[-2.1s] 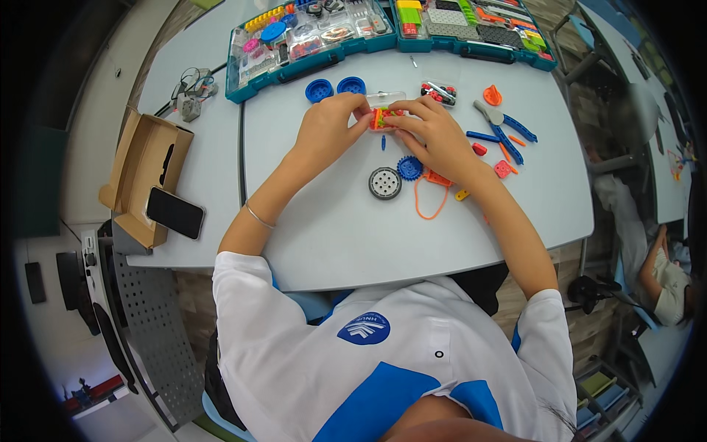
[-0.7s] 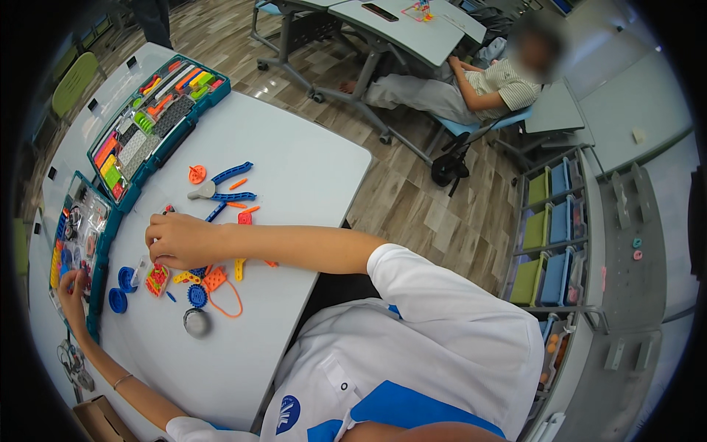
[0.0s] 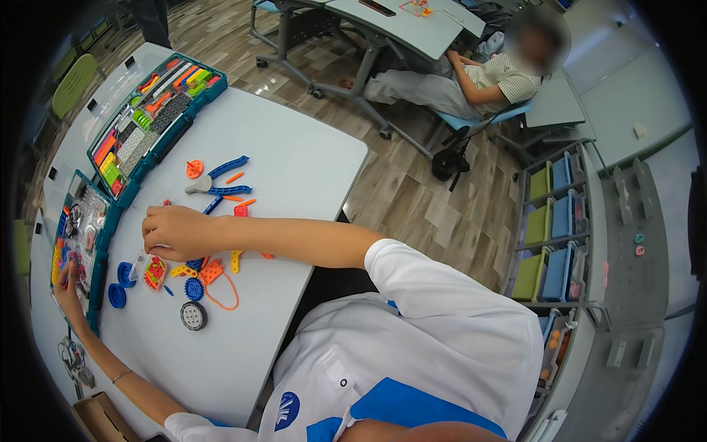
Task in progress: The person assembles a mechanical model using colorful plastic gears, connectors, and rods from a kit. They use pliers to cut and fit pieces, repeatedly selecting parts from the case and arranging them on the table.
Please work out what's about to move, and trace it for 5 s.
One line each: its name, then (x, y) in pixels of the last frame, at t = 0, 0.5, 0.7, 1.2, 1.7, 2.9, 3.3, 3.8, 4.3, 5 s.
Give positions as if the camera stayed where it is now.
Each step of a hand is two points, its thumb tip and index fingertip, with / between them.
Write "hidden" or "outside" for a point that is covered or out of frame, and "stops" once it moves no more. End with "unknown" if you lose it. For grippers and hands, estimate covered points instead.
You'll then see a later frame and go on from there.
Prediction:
clear box of red and blue pins: hidden (144, 256) (147, 258) (148, 226) (139, 223) (145, 235) (155, 232) (174, 232) (178, 223) (193, 205)
left hand: (72, 265)/(73, 262) (132, 249)/(136, 254) (131, 247)/(137, 250) (100, 231)/(110, 229) (134, 239)/(142, 226) (149, 241)/(151, 218) (160, 238)/(164, 218) (181, 240)/(185, 219) (179, 234)/(178, 208) (176, 233)/(179, 224)
right hand: (156, 258)/(155, 254) (154, 273)/(137, 243) (158, 271)/(144, 244) (152, 248)/(143, 211) (149, 234)/(139, 205) (163, 249)/(159, 229) (177, 245)/(175, 227) (195, 245)/(192, 229) (175, 223)/(185, 208) (189, 200)/(197, 188)

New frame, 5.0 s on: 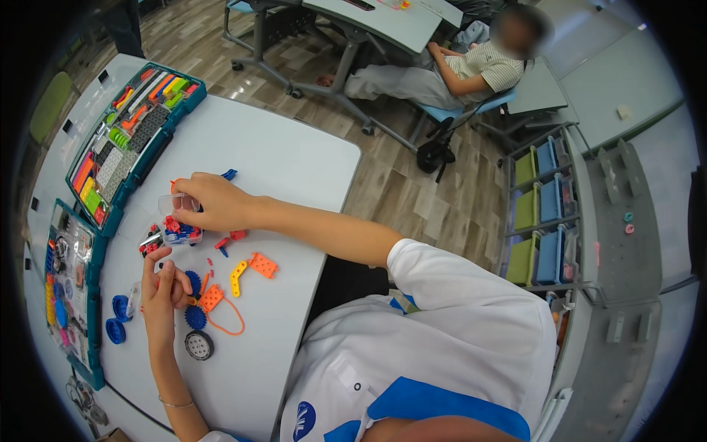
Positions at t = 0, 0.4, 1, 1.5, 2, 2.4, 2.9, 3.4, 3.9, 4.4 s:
clear box of red and blue pins: (181, 228) (190, 223) (208, 189) (178, 211) (181, 223) (168, 238) stops
red square perforated plate: hidden (155, 286) (151, 286) (115, 281) hidden hidden hidden hidden hidden hidden
left hand: (167, 260)/(169, 249) (172, 262)/(169, 274) (167, 260)/(172, 257) (128, 255)/(128, 247) (175, 218)/(174, 211) (143, 244)/(143, 239) (170, 268)/(163, 262) (182, 258)/(177, 258) (139, 308)/(134, 305) (147, 308)/(139, 297)
right hand: (176, 224)/(183, 210) (183, 214)/(190, 198) (200, 181)/(212, 170) (171, 192)/(182, 183) (173, 200)/(172, 182) (187, 194)/(189, 186) (190, 217)/(188, 212) (195, 205)/(196, 201) (190, 201)/(183, 205) (163, 272)/(152, 268)

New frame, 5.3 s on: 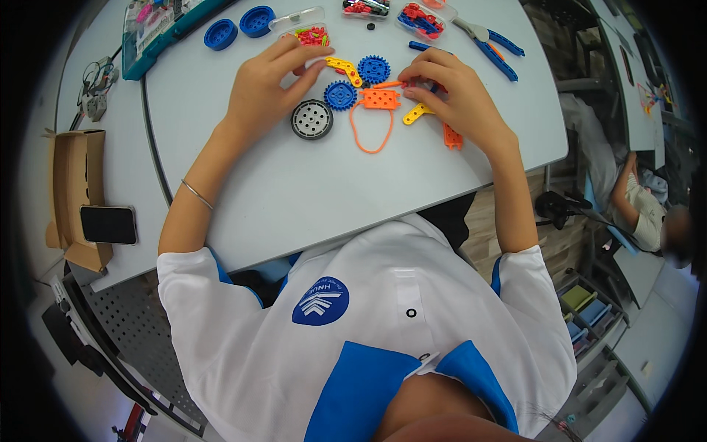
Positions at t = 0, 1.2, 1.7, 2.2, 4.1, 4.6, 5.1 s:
red square perforated plate: hidden (286, 15) outside outside (532, 10) (530, 8) (528, 4)
left hand: (322, 68)/(330, 50) (282, 24)/outside (319, 50)/(307, 29) (331, 66)/(338, 44) outside outside outside
right hand: (409, 93)/(410, 81) (327, 29)/(312, 15) outside outside (535, 6)/outside (533, 3)/outside (531, 4)/outside

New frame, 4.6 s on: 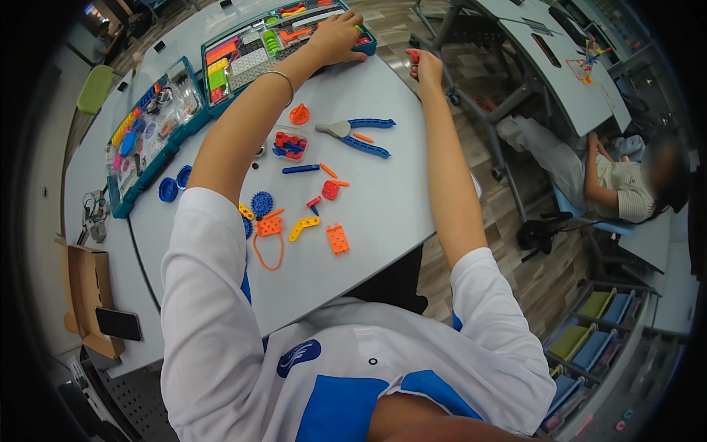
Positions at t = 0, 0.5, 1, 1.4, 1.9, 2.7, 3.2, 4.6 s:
red square perforated plate: (414, 57) (411, 55) (412, 58) (368, 27) (359, 37) hidden hidden hidden
red square perforated plate: (330, 190) (330, 190) (330, 190) (330, 190) (330, 190) (330, 190) (336, 184) (235, 215)
blue-handled grey pliers: (350, 133) (350, 133) (350, 133) (350, 133) (350, 133) (350, 133) (350, 133) (328, 156)
left hand: (361, 57)/(354, 34) (362, 54)/(352, 37) (361, 38)/(352, 36) (349, 30)/(350, 28) (297, 35)/(305, 30) (220, 218)/(221, 199) (242, 233)/(243, 211) (235, 230)/(232, 202)
right hand: (414, 51)/(405, 49) (414, 53)/(401, 49) (413, 53)/(401, 50) (370, 25)/(368, 20) (362, 33)/(356, 30) (371, 27)/(368, 24) (346, 187)/(336, 178) (329, 180)/(322, 146)

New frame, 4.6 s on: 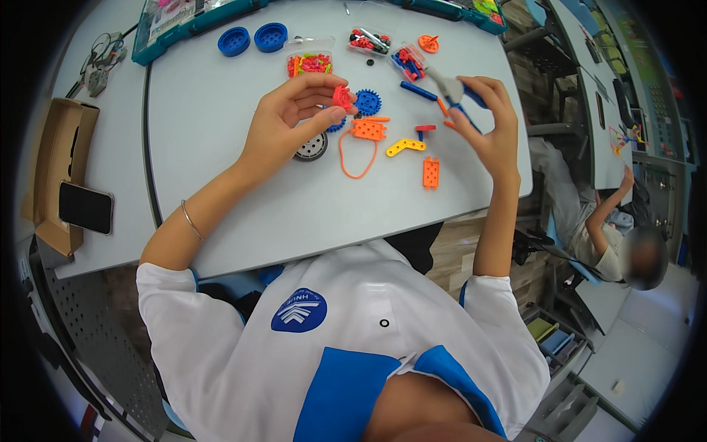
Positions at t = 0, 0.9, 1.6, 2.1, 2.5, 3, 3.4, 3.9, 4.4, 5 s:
red square perforated plate: (344, 99) (344, 107) (257, 30) (293, 70) (287, 71) (297, 65) (300, 67) (252, 34) (291, 64) (290, 65)
blue-handled grey pliers: (455, 95) (401, 121) (388, 80) (379, 80) (378, 83) (357, 81) (352, 89) (366, 76) (372, 70) (372, 71)
left hand: (338, 116)/(342, 85) (340, 123)/(349, 96) (246, 43)/(257, 31) (294, 78)/(295, 61) (291, 79)/(291, 62) (294, 68)/(303, 53) (297, 74)/(304, 59) (259, 47)/(266, 30) (291, 71)/(293, 54) (292, 73)/(296, 52)
right hand: (446, 115)/(456, 84) (395, 137)/(403, 100) (382, 100)/(390, 72) (374, 94)/(382, 61) (376, 96)/(382, 62) (355, 103)/(359, 58) (351, 109)/(352, 65) (376, 88)/(372, 74) (367, 85)/(376, 54) (370, 89)/(378, 55)

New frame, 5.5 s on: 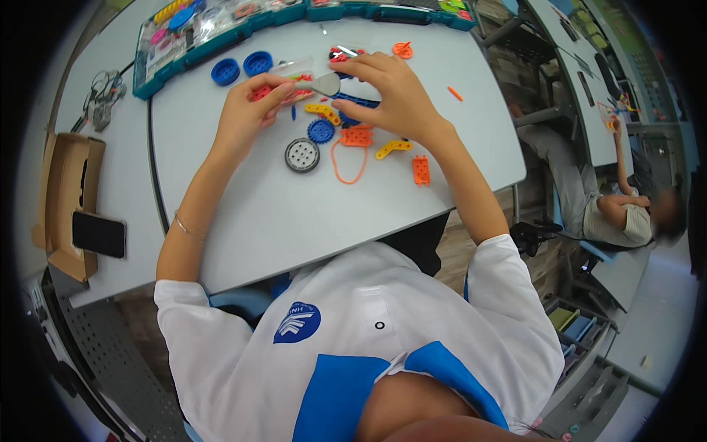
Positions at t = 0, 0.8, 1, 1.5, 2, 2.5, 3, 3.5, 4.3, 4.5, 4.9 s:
blue-handled grey pliers: (337, 90) (469, 70) (475, 75) (465, 86) (468, 92) stops
left hand: (289, 85)/(292, 83) (317, 100)/(318, 93) (310, 101)/(315, 92) (318, 100)/(314, 95) (321, 105)/(310, 101) (320, 103)/(325, 88) (289, 78)/(284, 72) (248, 147)/(231, 151) (249, 157)/(231, 163) (251, 149)/(234, 155) (283, 91)/(268, 96)
right hand: (339, 104)/(338, 68) (456, 81)/(468, 62) (461, 85)/(472, 66) (455, 92)/(470, 80) (342, 121)/(341, 115) (330, 123)/(323, 117) (321, 119)/(310, 119) (324, 117)/(315, 110) (301, 91)/(298, 84) (293, 111)/(287, 104) (300, 113)/(297, 111)

